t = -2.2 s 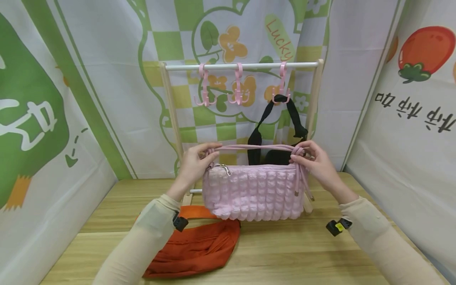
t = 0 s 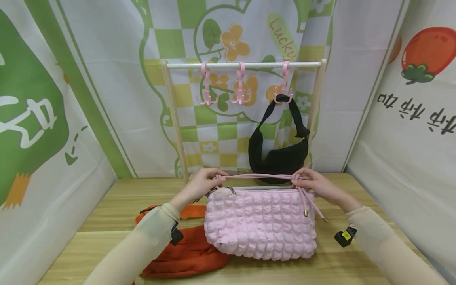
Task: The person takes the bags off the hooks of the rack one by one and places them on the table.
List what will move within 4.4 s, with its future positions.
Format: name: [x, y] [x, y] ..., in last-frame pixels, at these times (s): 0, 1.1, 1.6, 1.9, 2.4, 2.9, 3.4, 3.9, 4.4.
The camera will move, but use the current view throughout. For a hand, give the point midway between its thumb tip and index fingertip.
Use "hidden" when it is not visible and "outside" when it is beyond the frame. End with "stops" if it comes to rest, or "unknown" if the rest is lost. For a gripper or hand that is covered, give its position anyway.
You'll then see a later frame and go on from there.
pink quilted handbag: [261, 223] [261, 225] [262, 228] [261, 230] [261, 232] [261, 233] stops
left hand: [222, 177] [221, 181] [222, 185] [222, 188] [222, 191] [221, 193] [221, 194] [219, 196] [217, 197]
right hand: [286, 180] [280, 180] [279, 182] [279, 185] [279, 189] [278, 192] [278, 195] [280, 197] [281, 201]

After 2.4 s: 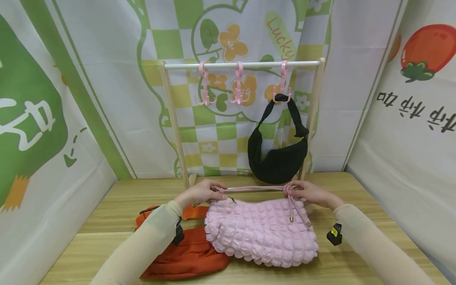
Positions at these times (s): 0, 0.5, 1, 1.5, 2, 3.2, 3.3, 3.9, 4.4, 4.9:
left hand: [221, 191] [220, 194] [220, 194] [219, 196] [217, 197] [215, 200] [215, 200] [212, 200] [208, 196] [210, 184]
right hand: [279, 189] [278, 192] [278, 195] [279, 197] [280, 201] [279, 201] [279, 201] [280, 201] [283, 197] [286, 189]

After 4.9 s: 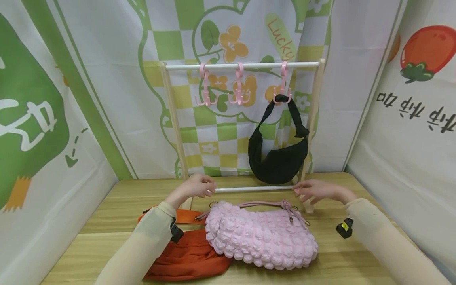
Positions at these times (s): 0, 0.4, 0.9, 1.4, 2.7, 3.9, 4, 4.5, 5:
left hand: [211, 184] [215, 174] [219, 164] [221, 156] [225, 139] [230, 130] [230, 130] [233, 128] [239, 128]
right hand: [286, 189] [290, 184] [293, 176] [296, 166] [299, 141] [297, 114] [297, 112] [296, 102] [297, 94]

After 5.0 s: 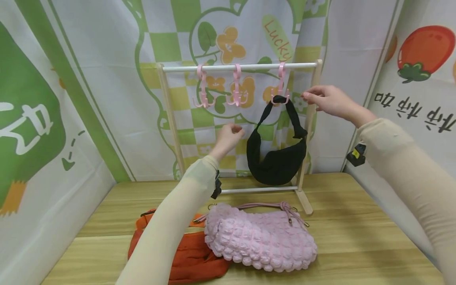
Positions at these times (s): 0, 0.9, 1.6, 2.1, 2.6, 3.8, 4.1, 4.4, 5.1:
left hand: [237, 130] [240, 129] [239, 130] [241, 130] [241, 132] [246, 132] [248, 132] stops
right hand: [294, 95] [294, 80] [296, 74] [292, 70] [286, 70] [278, 70] unknown

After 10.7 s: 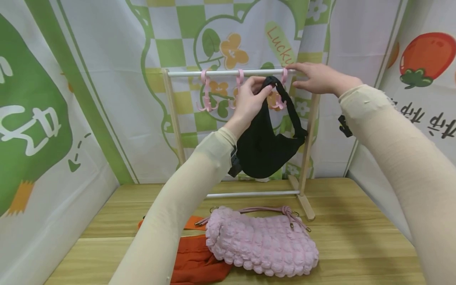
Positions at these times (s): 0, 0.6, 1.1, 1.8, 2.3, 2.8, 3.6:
black crescent shoulder bag: [267, 150] [268, 152] [269, 161] [270, 167] [267, 168] [265, 170] [263, 173]
left hand: [263, 84] [265, 84] [267, 90] [266, 96] [262, 99] [257, 101] [254, 104]

